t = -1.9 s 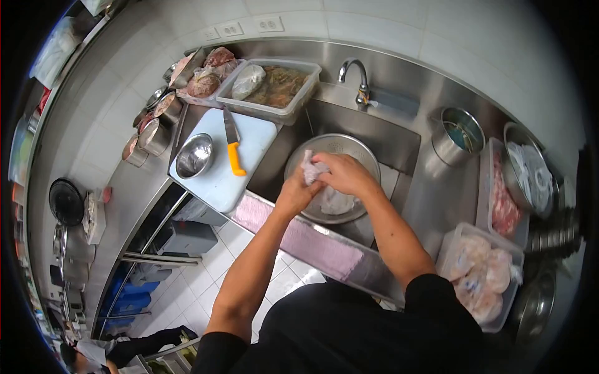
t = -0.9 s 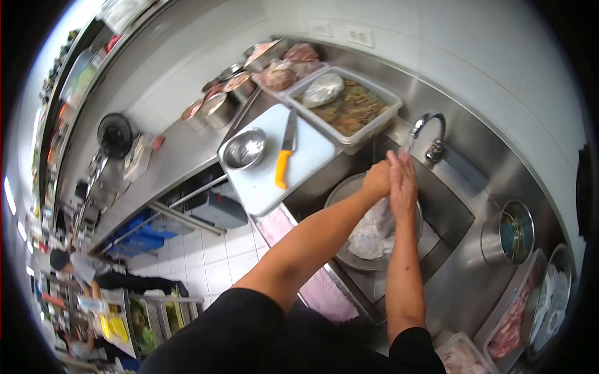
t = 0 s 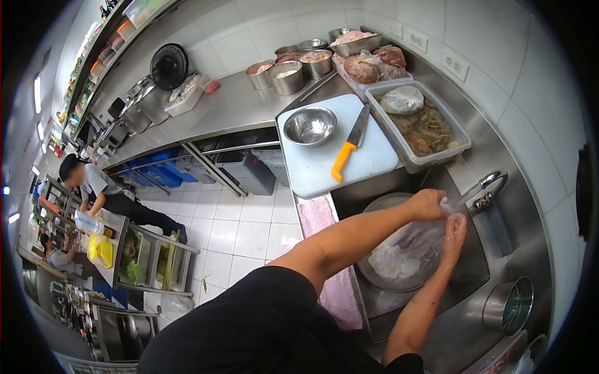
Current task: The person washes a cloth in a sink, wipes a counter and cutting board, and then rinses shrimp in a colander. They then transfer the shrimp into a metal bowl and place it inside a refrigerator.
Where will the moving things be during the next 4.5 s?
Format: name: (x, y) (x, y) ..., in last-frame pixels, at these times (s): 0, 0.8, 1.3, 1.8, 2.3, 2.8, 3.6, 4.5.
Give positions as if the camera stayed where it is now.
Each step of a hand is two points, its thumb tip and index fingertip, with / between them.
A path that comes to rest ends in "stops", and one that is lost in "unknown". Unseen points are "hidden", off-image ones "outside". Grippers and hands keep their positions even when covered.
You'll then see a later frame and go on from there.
pale pink wiping cloth: (429, 232) (410, 226) (412, 237) (411, 226) (410, 235) (416, 234) (403, 252) (261, 211)
left hand: (443, 215)/(442, 203) (411, 185)/(412, 178) (412, 216)/(423, 238) (418, 236)/(413, 228) (419, 248)/(422, 249) (411, 238)/(417, 226) (406, 265)/(406, 266) (261, 218)/(266, 201)
right hand: (450, 217)/(452, 216) (410, 242)/(420, 230) (414, 235)/(427, 226) (484, 213)/(486, 203) (418, 248)/(418, 215) (419, 238)/(423, 230) (411, 245)/(412, 235) (347, 222)/(362, 198)

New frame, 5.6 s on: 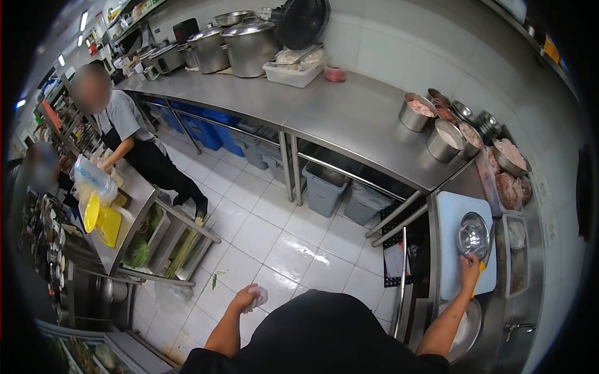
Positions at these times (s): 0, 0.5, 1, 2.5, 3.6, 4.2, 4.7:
pale pink wiping cloth: (256, 296) (258, 303) (256, 314) (233, 278) (268, 272) (270, 283) (269, 345)
small empty steel bowl: (474, 237) (410, 177) (398, 133) stops
left hand: (259, 294)/(257, 284) (261, 299)/(254, 294) (255, 310)/(248, 309) (226, 268)/(228, 264) (267, 263)/(266, 259) (269, 275)/(267, 268) (261, 339)/(266, 341)
right hand: (463, 258)/(469, 256) (415, 199)/(418, 197) (366, 195)/(367, 178) (235, 254)/(224, 227) (329, 180)/(332, 143) (379, 97)/(381, 78) (373, 155)/(375, 141)

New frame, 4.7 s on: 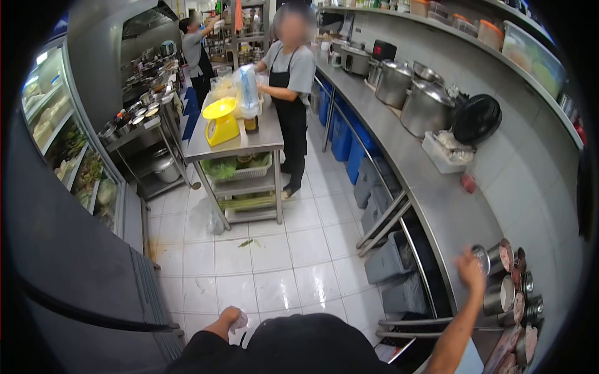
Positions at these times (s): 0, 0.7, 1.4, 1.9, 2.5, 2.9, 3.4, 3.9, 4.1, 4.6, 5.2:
pale pink wiping cloth: (239, 321) (304, 273) (457, 238) (458, 238) (461, 312) (452, 266) (459, 257) (465, 266) (466, 266) (457, 265) (480, 338)
small empty steel bowl: (480, 258) (480, 258) (480, 258) (475, 273) outside (469, 344) (462, 344) (492, 330) (530, 297) (529, 288) (529, 288)
left hand: (239, 311)/(240, 315) (302, 259)/(300, 263) (462, 220)/(454, 207) (464, 243)/(465, 226) (450, 305)/(452, 315) (446, 254)/(454, 262) (452, 262)/(466, 255) (457, 273)/(471, 267) (458, 273)/(472, 266) (450, 265)/(460, 260) (478, 339)/(486, 334)
right hand: (456, 261)/(464, 253) (350, 325)/(359, 319) (432, 327)/(438, 324) (472, 287)/(475, 288) outside (463, 342)/(470, 344) (463, 339)/(467, 343) (500, 320)/(503, 323) (537, 290)/(539, 296) outside outside

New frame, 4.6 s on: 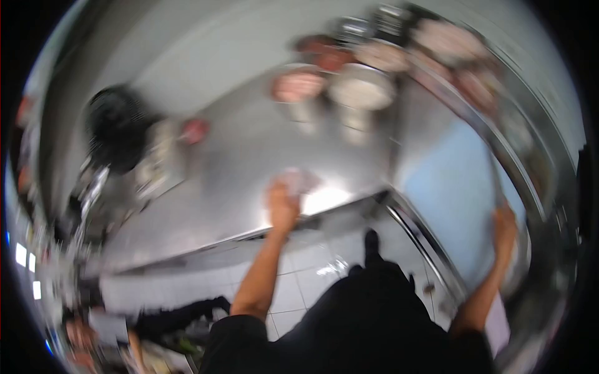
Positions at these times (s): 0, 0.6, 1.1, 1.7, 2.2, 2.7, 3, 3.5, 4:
pale pink wiping cloth: (295, 184) (425, 169) (496, 266) (473, 195) (503, 184) (520, 262) (475, 195) (497, 252) (465, 264)
knife with orange handle: (497, 192) (511, 208) (515, 209) (525, 215) (541, 228) (539, 231) (516, 213) (503, 192) (500, 189)
left hand: (295, 196)/(288, 180) (426, 176)/(422, 156) (494, 282)/(507, 272) (474, 196)/(476, 180) (508, 181)/(505, 160) (515, 264)/(524, 257) (471, 210)/(479, 193) (489, 260)/(503, 248) (472, 284)/(481, 270)
right hand: (496, 214)/(505, 201) (515, 238)/(522, 223) (524, 233)/(525, 220) (536, 244)/(538, 229) (547, 264)/(552, 249) (544, 265)/(550, 251) (529, 248)/(535, 232) (518, 227)/(522, 210) (509, 275)/(510, 260)

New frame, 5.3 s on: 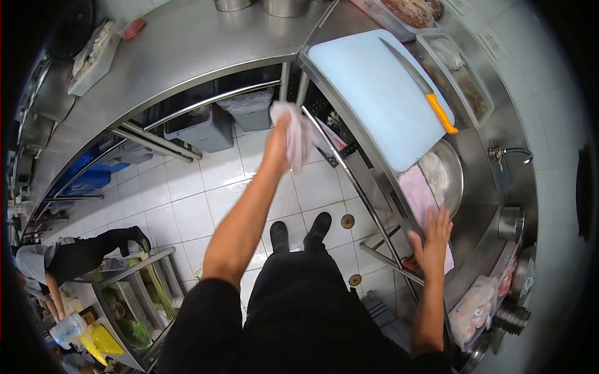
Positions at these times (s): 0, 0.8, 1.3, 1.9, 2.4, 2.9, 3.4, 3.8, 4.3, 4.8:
pale pink wiping cloth: (294, 133) (417, 236) (445, 329) (456, 278) (467, 276) (478, 206) (472, 179) (480, 182) stops
faucet handle: (498, 158) (498, 158) (498, 158) (498, 158) (498, 158) (498, 158) (504, 157) (511, 161) stops
left hand: (285, 112)/(299, 116) (425, 228)/(428, 233) (455, 319)/(454, 328) (452, 291)/(458, 274) (427, 270)/(439, 253) (488, 189)/(479, 191) (486, 172)/(476, 163) (491, 171)/(484, 166) (497, 163)/(488, 163) (494, 178)/(486, 168)
right hand: (413, 233)/(431, 208) (430, 272)/(453, 257) (427, 355)/(438, 351) (443, 286)/(447, 276) (459, 278)/(469, 276) (484, 216)/(490, 203) (507, 161)/(506, 160) (497, 171)/(499, 163) (484, 179)/(486, 170) (499, 175)/(496, 169)

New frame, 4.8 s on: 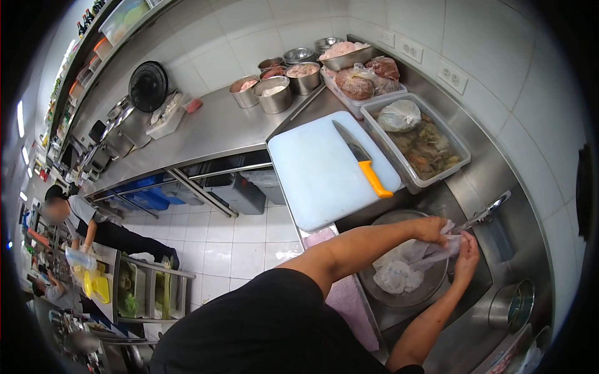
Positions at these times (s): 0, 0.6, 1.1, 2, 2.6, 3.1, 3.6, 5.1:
pale pink wiping cloth: (438, 246) (428, 233) (424, 258) (418, 231) (414, 270) (413, 274) (410, 289) (266, 129)
left hand: (449, 243)/(443, 233) (446, 211)/(445, 198) (426, 237)/(431, 254) (420, 219)/(428, 226) (422, 281)/(419, 284) (408, 281)/(418, 268) (430, 296)/(424, 298) (197, 257)/(199, 259)
right hand: (465, 239)/(463, 233) (414, 254)/(422, 247) (435, 248)/(441, 241) (479, 233)/(486, 217) (419, 279)/(420, 249) (404, 283)/(412, 270) (423, 283)/(428, 267) (274, 120)/(272, 106)

